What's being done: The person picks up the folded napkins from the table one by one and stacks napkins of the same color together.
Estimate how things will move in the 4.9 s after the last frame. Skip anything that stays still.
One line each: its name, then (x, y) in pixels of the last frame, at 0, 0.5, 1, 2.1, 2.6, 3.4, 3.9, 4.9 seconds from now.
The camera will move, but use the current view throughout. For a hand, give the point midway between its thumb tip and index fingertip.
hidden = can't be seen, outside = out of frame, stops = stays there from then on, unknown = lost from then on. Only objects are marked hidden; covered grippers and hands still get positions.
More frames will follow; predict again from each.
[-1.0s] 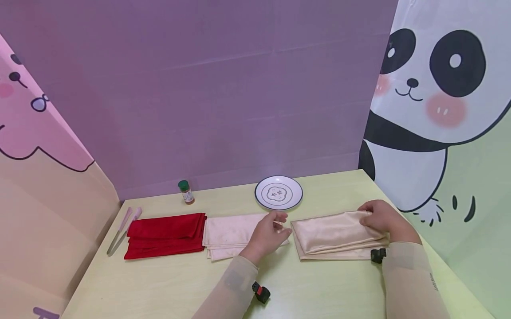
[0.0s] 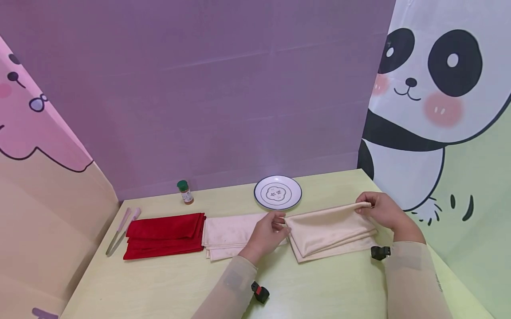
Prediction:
folded cream satin napkin: (331, 232) (328, 231) (326, 229) (322, 222) (321, 218) (314, 212) (311, 211) (304, 204)
left hand: (296, 219) (297, 219) (298, 221) (297, 219) (296, 216) (292, 210) (287, 206) (278, 200)
right hand: (361, 208) (359, 206) (358, 205) (362, 199) (355, 196) (351, 197) (348, 196) (340, 190)

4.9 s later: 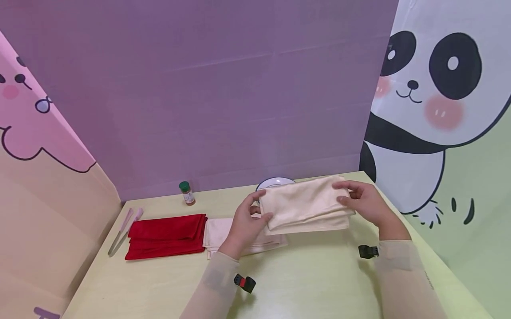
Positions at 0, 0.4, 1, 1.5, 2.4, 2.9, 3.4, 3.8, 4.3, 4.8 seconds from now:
folded cream satin napkin: (305, 206) (298, 205) (290, 203) (284, 203) (272, 202) (266, 201) (261, 202) (258, 203) (252, 203) (249, 208)
left hand: (279, 201) (272, 201) (263, 205) (260, 203) (249, 203) (244, 202) (238, 201) (235, 201) (230, 202) (227, 205)
right hand: (342, 192) (335, 194) (329, 191) (324, 192) (313, 193) (307, 194) (302, 194) (299, 194) (293, 194) (289, 198)

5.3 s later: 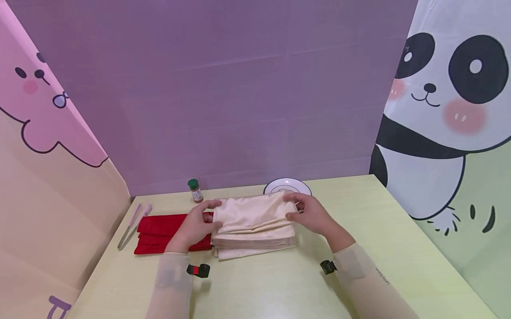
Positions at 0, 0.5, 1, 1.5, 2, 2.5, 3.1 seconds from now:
folded cream satin napkin: (254, 215) (253, 221) (252, 226) (253, 230) (254, 233) stops
left hand: (233, 211) (233, 215) (233, 220) (234, 223) (234, 227) stops
right hand: (294, 206) (292, 211) (291, 217) (292, 220) (293, 226) (294, 228) (296, 230)

